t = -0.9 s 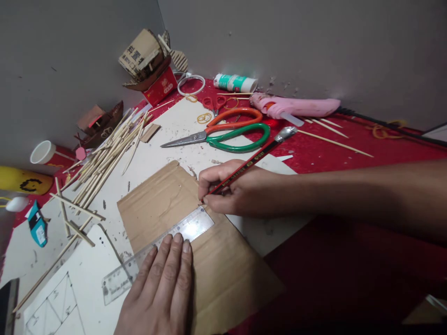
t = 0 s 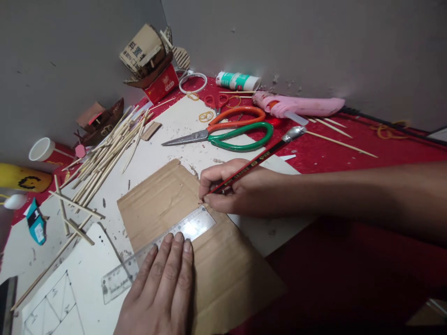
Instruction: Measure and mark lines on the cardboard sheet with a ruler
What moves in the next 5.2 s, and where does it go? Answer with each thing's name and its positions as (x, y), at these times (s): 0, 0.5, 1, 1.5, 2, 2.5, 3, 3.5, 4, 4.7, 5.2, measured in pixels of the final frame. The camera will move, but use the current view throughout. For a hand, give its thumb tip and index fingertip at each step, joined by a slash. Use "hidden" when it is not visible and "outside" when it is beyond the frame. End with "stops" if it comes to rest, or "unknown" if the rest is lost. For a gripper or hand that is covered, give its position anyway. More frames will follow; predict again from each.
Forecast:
red pencil: (252, 165) (252, 164) (254, 162) (244, 172) (160, 167) (152, 191) (155, 195) (156, 197) (156, 197) (168, 180) (161, 167)
clear plastic ruler: (158, 254) (158, 253) (159, 254) (165, 253) (162, 255) (162, 257) (161, 257) (163, 256) (162, 256) (159, 257) (100, 320)
left hand: (210, 328)/(189, 249) (210, 328)/(190, 250) (214, 334)/(191, 248) outside/(194, 251) outside/(193, 252) outside/(195, 254) outside/(196, 253) outside/(196, 252) outside/(195, 253) (142, 292)/(132, 266) outside
right hand: (211, 200)/(208, 206) (212, 201)/(208, 207) (213, 200)/(209, 204) (197, 201)/(204, 200) (142, 237)/(161, 235) (145, 242)/(156, 242) (144, 244)/(156, 245) (145, 244)/(156, 247) (145, 244)/(155, 248) (131, 226)/(134, 225) (136, 202)/(129, 211)

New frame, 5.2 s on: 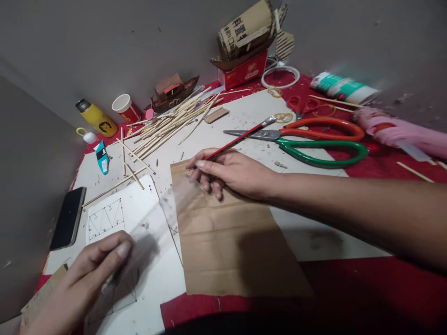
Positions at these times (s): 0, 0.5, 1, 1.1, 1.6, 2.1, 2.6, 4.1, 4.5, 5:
red pencil: (232, 144) (246, 162) (257, 144) (255, 145) (250, 149) (251, 150) (250, 152) (231, 171) (234, 175) (252, 143)
clear plastic ruler: (150, 233) (175, 218) (178, 233) (173, 234) (185, 228) (187, 229) (187, 229) (161, 211) (162, 215) (153, 222)
brown cardboard sheet: (229, 228) (229, 228) (229, 228) (229, 228) (229, 228) (229, 228) (229, 228) (229, 238) (229, 238) (236, 230)
left hand: (135, 247)/(130, 266) (190, 238)/(179, 238) (179, 232)/(174, 259) (176, 232)/(169, 257) (187, 228)/(172, 253) (198, 246)/(192, 200) (195, 246)/(192, 195) (168, 203)/(154, 180) (168, 201)/(159, 184) (151, 195)/(147, 183)
right hand: (195, 166)/(188, 171) (184, 175)/(191, 182) (194, 153)/(198, 163) (198, 150)/(198, 161) (197, 153)/(197, 164) (197, 154)/(196, 166) (196, 156)/(197, 168) (206, 163)/(203, 156) (204, 168)/(200, 161) (205, 163)/(217, 163)

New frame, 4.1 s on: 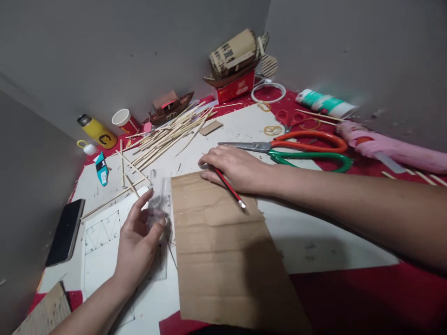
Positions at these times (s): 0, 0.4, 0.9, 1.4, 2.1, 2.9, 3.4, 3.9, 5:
red pencil: (226, 183) (230, 186) (245, 159) (283, 129) (236, 234) (206, 240) stops
clear plastic ruler: (159, 223) (160, 227) (151, 234) (143, 249) stops
brown cardboard sheet: (227, 249) (227, 250) (233, 242) (154, 176) (82, 192) (110, 187) (104, 184) (83, 183) hidden
large scissors with green and orange handles: (281, 149) (281, 149) (281, 149) (281, 149) (281, 149) (270, 153) (270, 128) hidden (258, 266)
left hand: (166, 215)/(152, 192) (165, 213)/(157, 196) (149, 207)/(146, 195) (130, 219)/(122, 201) (127, 229)/(130, 214) (131, 227)/(139, 209) (117, 215)/(128, 196) (102, 214)/(112, 191) (145, 274)/(154, 253)
right hand: (202, 174)/(200, 167) (200, 180)/(196, 172) (201, 176)/(212, 175) (198, 120)/(212, 129) (218, 201)/(205, 198) (270, 141)/(274, 138) (263, 154)/(268, 150) unknown

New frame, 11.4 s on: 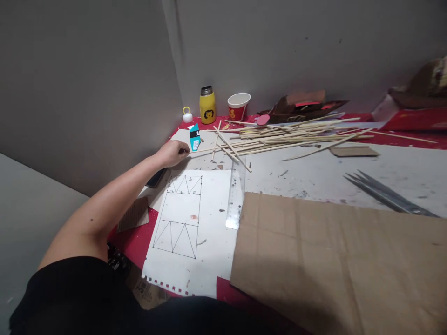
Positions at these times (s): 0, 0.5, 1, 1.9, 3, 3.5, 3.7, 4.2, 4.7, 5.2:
red pencil: hidden hidden hidden hidden (331, 264) (331, 264) (331, 264) (348, 260) hidden hidden
brown cardboard sheet: hidden hidden (343, 290) (308, 220) (264, 189) (259, 178) (248, 181) (218, 189) (312, 265) (339, 268)
large scissors with green and orange handles: (419, 209) (419, 209) (419, 209) (419, 209) (419, 209) (419, 209) (419, 209) (419, 209) (434, 221) outside
long wooden stick: (213, 150) (216, 149) (204, 146) stops
left hand: (184, 154)/(189, 156) (189, 147)/(193, 146) (282, 200)/(279, 198) (281, 192)/(270, 191) (244, 156)/(219, 162) (222, 149)/(209, 150) unknown

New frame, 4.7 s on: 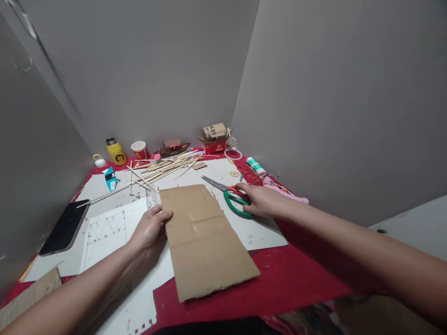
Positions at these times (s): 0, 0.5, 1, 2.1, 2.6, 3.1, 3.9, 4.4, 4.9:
red pencil: hidden hidden hidden (224, 216) (224, 217) (225, 219) (236, 188) (232, 191) hidden
clear plastic ruler: (152, 200) (152, 200) (152, 200) (152, 200) (152, 200) (154, 215) (154, 220) (177, 219) (218, 201)
brown cardboard sheet: (203, 240) (214, 233) stops
large scissors with green and orange handles: (232, 193) (253, 181) (246, 175) (251, 172) stops
long wooden stick: (115, 193) (115, 193) (115, 193) (97, 200) (138, 182) stops
left hand: (177, 214)/(174, 209) (192, 208)/(184, 202) (167, 204)/(168, 199) (108, 191)/(105, 187) (132, 184)/(128, 181) (150, 187)/(139, 193) (165, 192)/(157, 200) (179, 198)/(175, 200) (207, 178)/(205, 179)
right hand: (246, 205)/(237, 190) (260, 188)/(259, 175) (252, 174)/(252, 171) (219, 215)/(212, 213) (221, 216)/(212, 214) (222, 220)/(212, 218) (230, 192)/(229, 192) (231, 194)/(231, 198) unknown

